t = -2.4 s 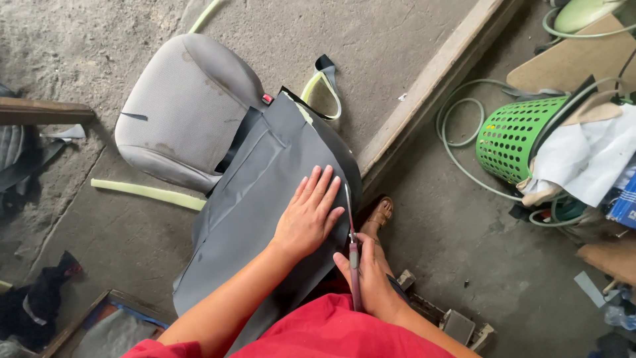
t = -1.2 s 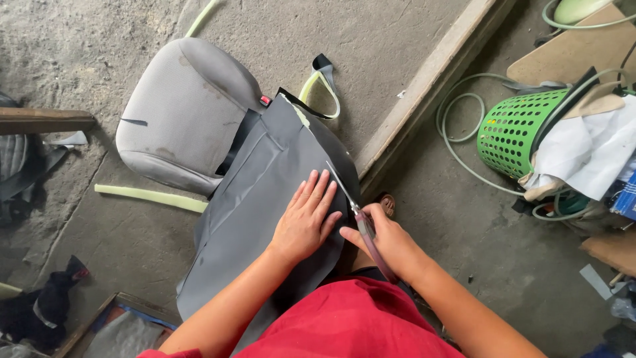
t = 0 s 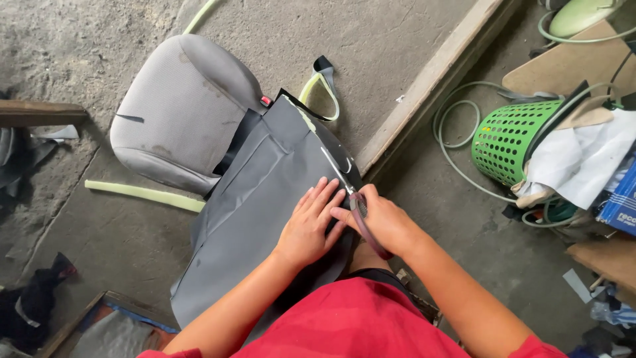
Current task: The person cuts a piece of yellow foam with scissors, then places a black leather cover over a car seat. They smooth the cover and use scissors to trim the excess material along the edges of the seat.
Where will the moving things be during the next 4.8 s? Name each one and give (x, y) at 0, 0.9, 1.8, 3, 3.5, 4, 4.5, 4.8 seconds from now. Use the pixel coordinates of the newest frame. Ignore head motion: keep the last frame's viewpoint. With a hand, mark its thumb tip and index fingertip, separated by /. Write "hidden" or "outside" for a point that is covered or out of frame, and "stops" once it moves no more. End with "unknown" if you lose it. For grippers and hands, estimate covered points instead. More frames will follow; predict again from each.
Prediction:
large scissors with maroon handles: (354, 199) (360, 245) (356, 256) (363, 243) (361, 224) (361, 225) (351, 202) (341, 189)
left hand: (345, 221)/(344, 191) (317, 207)/(326, 191) (343, 220)/(338, 188) (344, 222)/(339, 191) (334, 208)/(335, 186) (335, 195)/(325, 173) stops
right hand: (333, 213)/(359, 204) (347, 259)/(360, 249) (338, 277)/(357, 251) (348, 262)/(364, 246) (344, 235)/(364, 228) (340, 238)/(371, 236) (333, 209)/(359, 210) (318, 192)/(353, 195)

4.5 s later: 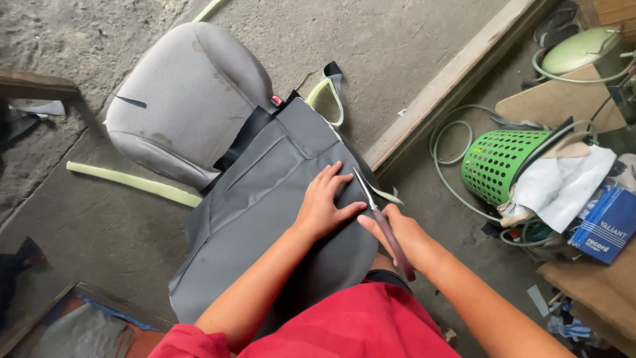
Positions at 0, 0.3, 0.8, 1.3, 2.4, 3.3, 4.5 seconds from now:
large scissors with maroon handles: (378, 214) (370, 201) (355, 180) (347, 168) (335, 147) (333, 142) (388, 128)
left hand: (364, 208)/(350, 178) (358, 207)/(351, 179) (363, 208)/(352, 179) (364, 207)/(350, 179) (366, 203)/(352, 178) (364, 208)/(353, 181) (366, 228)/(366, 216)
right hand: (362, 220)/(382, 222) (350, 202)/(378, 207) (328, 184)/(365, 191) (318, 172)/(357, 181) (308, 162)/(348, 163) (309, 158)/(353, 147) (370, 132)/(386, 134)

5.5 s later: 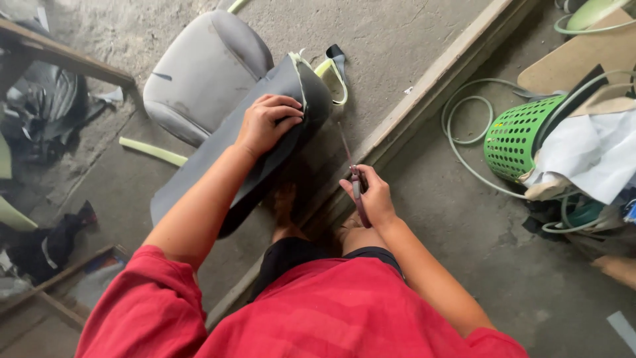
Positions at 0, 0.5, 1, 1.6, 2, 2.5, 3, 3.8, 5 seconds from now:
large scissors with maroon handles: (354, 173) (316, 144) (316, 150) (315, 145) (326, 139) (312, 114) (313, 102) (325, 125) (207, 264)
black leather seat cover: (243, 144) (235, 137) (232, 139) (231, 137) (230, 135) (224, 137) (225, 152) (211, 161) (158, 155)
left hand: (302, 117)/(301, 115) (293, 116)/(290, 113) (292, 116)/(290, 111) (293, 115)/(290, 111) (291, 116)/(290, 108) (272, 115)/(282, 105) (205, 202)/(202, 180) (159, 203)/(174, 204) (170, 195)/(186, 195)
right hand: (341, 181)/(355, 170) (299, 158)/(319, 141) (299, 161)/(320, 147) (298, 155)/(318, 139) (309, 139)/(322, 134) (293, 121)/(312, 111) (295, 108)/(311, 100) (305, 123)/(320, 118) (208, 251)/(213, 255)

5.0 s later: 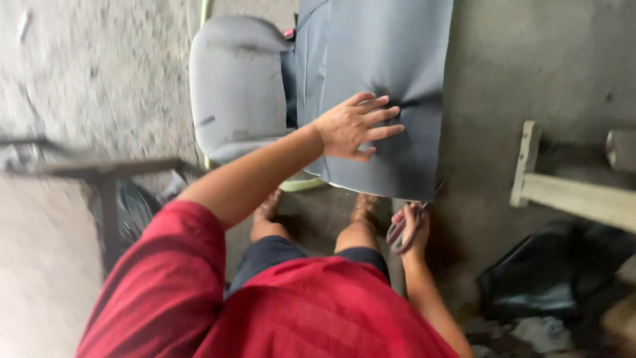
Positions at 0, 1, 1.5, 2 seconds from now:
large scissors with maroon handles: (415, 214) (347, 190) (361, 206) (453, 174)
black leather seat cover: (373, 89) (337, 101) stops
left hand: (374, 149)/(401, 127) (376, 151)/(410, 117) (383, 160)/(413, 128) (381, 138)/(408, 131)
right hand: (407, 201)/(411, 204) (336, 173)/(356, 178) (353, 196)/(359, 200) (425, 162)/(458, 173)

